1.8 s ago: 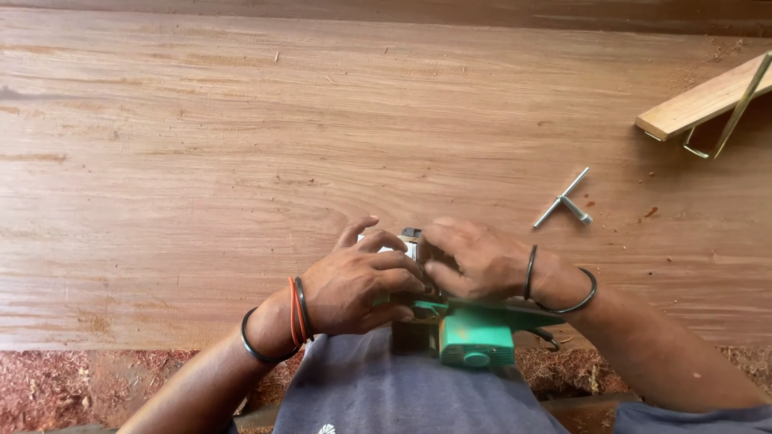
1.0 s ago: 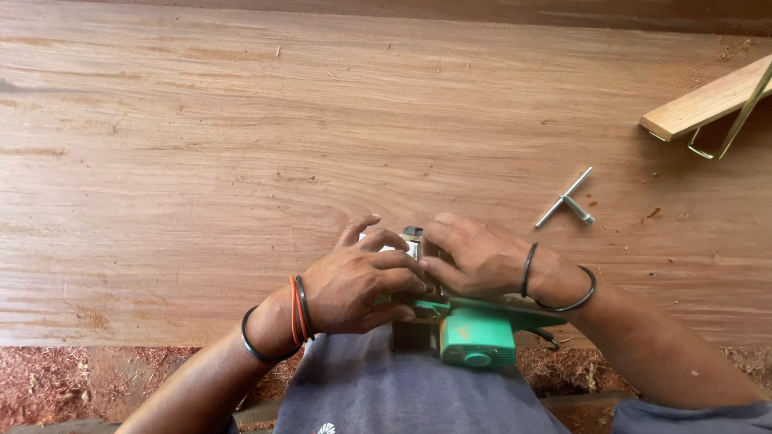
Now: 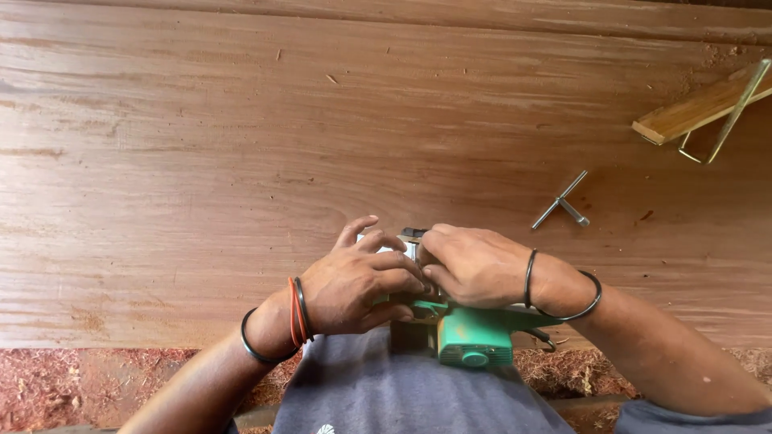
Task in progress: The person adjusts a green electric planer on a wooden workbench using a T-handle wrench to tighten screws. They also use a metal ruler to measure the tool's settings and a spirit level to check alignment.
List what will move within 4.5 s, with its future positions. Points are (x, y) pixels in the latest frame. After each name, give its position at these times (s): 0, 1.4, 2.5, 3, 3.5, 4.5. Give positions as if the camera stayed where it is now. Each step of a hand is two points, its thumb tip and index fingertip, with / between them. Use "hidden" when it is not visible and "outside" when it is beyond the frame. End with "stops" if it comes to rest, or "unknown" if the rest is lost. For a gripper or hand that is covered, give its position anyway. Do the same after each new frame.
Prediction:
right hand: (428, 272)/(430, 264) (431, 243)/(435, 235) (429, 254)/(433, 247) (424, 267)/(434, 259) (424, 270)/(436, 264) (426, 274)/(430, 266)

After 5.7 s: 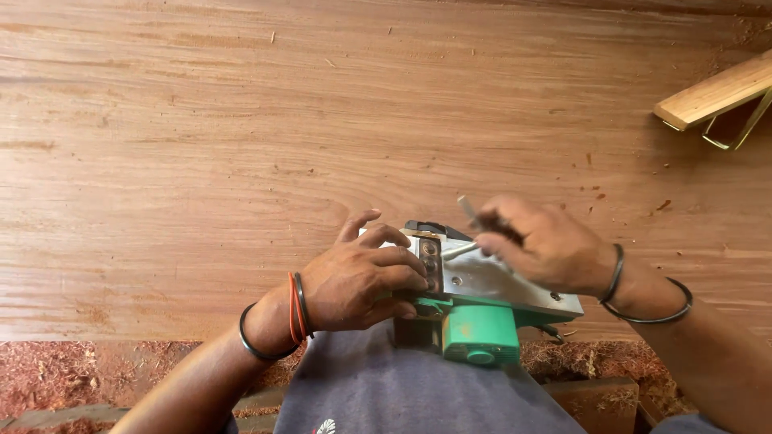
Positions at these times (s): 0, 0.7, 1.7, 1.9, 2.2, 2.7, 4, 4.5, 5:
metal T-handle wrench: (480, 237) (463, 246) (462, 248) (461, 247) (460, 245) (457, 242) (457, 230) stops
right hand: (484, 241)/(480, 230) (454, 241)/(457, 229) (449, 245)/(454, 235) (449, 247)/(450, 225) (450, 247)/(438, 214) (454, 247)/(427, 212) (444, 225)/(447, 210) (445, 235)/(439, 208) (453, 239)/(435, 206)

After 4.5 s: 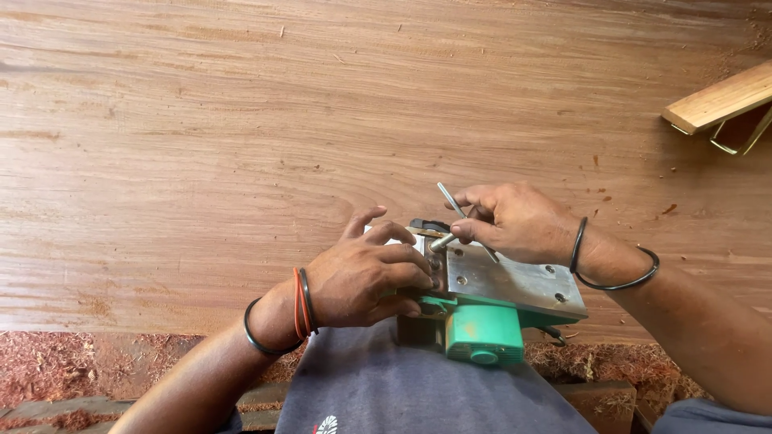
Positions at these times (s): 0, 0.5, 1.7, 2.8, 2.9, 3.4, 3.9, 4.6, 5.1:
metal T-handle wrench: (463, 228) (464, 226) (463, 258) (464, 257) (463, 257) (478, 248) (462, 230) stops
right hand: (451, 231)/(445, 205) (459, 235)/(441, 202) (456, 273)/(447, 239) (464, 264)/(455, 235) (465, 265)/(458, 246) (490, 250)/(480, 252) (465, 234)/(460, 220) (465, 227)/(453, 212) (461, 228)/(456, 222)

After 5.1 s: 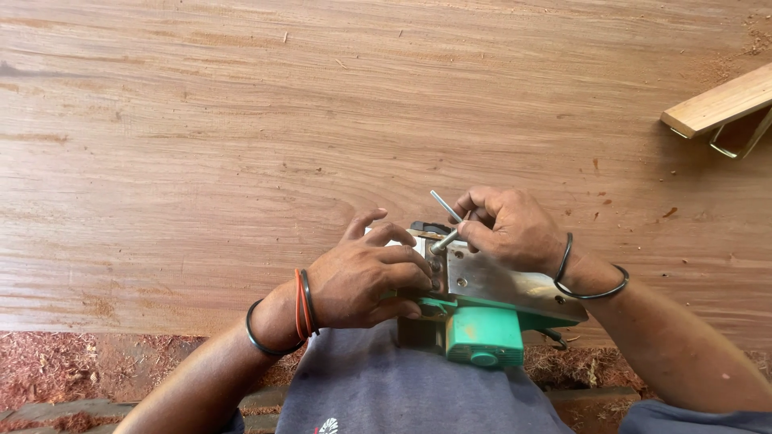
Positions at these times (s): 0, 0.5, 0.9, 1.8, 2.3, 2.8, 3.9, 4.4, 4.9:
green electric planer: (473, 298) (466, 305) (401, 343) hidden hidden hidden (477, 396) stops
metal T-handle wrench: (460, 227) (523, 170) (536, 223) stops
left hand: (412, 319)/(424, 289) (410, 317)/(424, 290) (364, 333)/(341, 272) outside outside outside outside outside outside
right hand: (461, 228)/(456, 221) (531, 165)/(526, 162) (475, 281)/(467, 251) unknown

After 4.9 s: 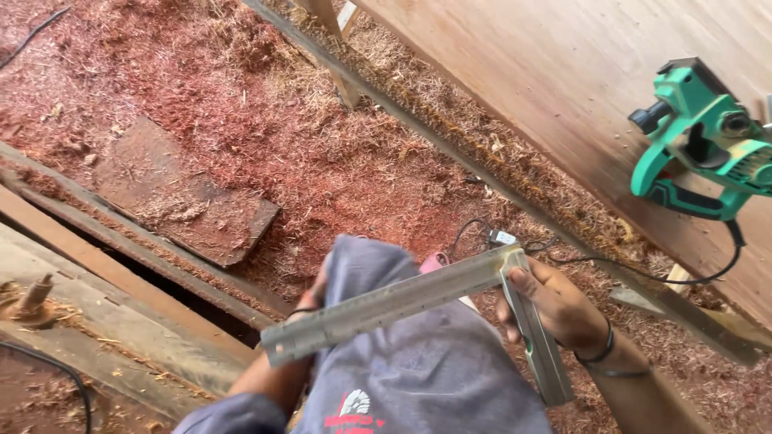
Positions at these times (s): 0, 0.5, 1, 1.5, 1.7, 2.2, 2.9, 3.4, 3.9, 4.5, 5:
green electric planer: (709, 139) (709, 139) (709, 139) (709, 139) (709, 139) (709, 139) (760, 30) (762, 15) (740, 36) (717, 74) (717, 74)
metal try square ruler with spirit level: (446, 287) (436, 264) (589, 258) (582, 263) (700, 225) outside outside outside outside outside outside
left hand: (343, 259)/(360, 263) (369, 273)/(374, 268) (316, 283)/(322, 272) (470, 202)/(465, 205) (513, 171)/(499, 172) (643, 110)/(632, 94) (635, 65)/(659, 29) (660, 51)/(682, 13) (670, 22)/(679, 25) (711, 44)/outside outside
right hand: (515, 268)/(492, 274) (489, 233)/(479, 242) (635, 267)/(616, 279) (601, 281)/(558, 288) (614, 319)/(593, 326) (706, 197)/(728, 158) outside outside outside outside outside

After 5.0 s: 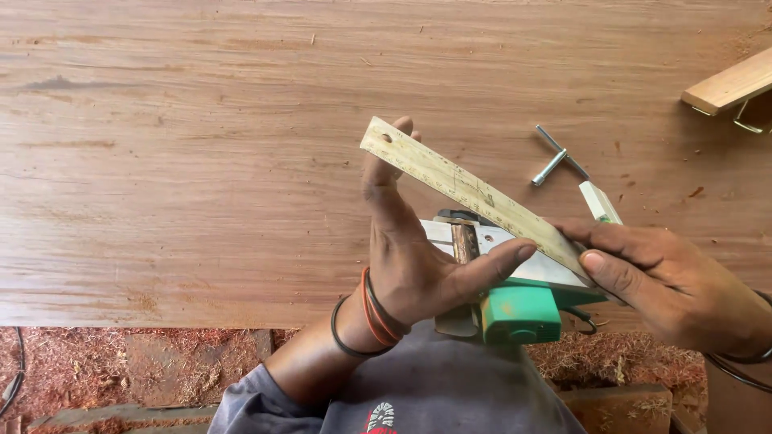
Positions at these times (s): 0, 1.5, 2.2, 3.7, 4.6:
green electric planer: (495, 277) (495, 277) (495, 277) (493, 266) (499, 256)
metal try square ruler with spirit level: (519, 222) (531, 232) (535, 250) (512, 200) (517, 192)
left hand: (521, 253)/(389, 148) (439, 221)/(402, 168) (421, 305)/(394, 270) (422, 278)/(457, 251) (441, 265)/(458, 244)
right hand: (590, 261)/(545, 233) (569, 273)/(549, 211) (564, 282)/(547, 226) (534, 220)/(527, 187) (555, 203)/(539, 181)

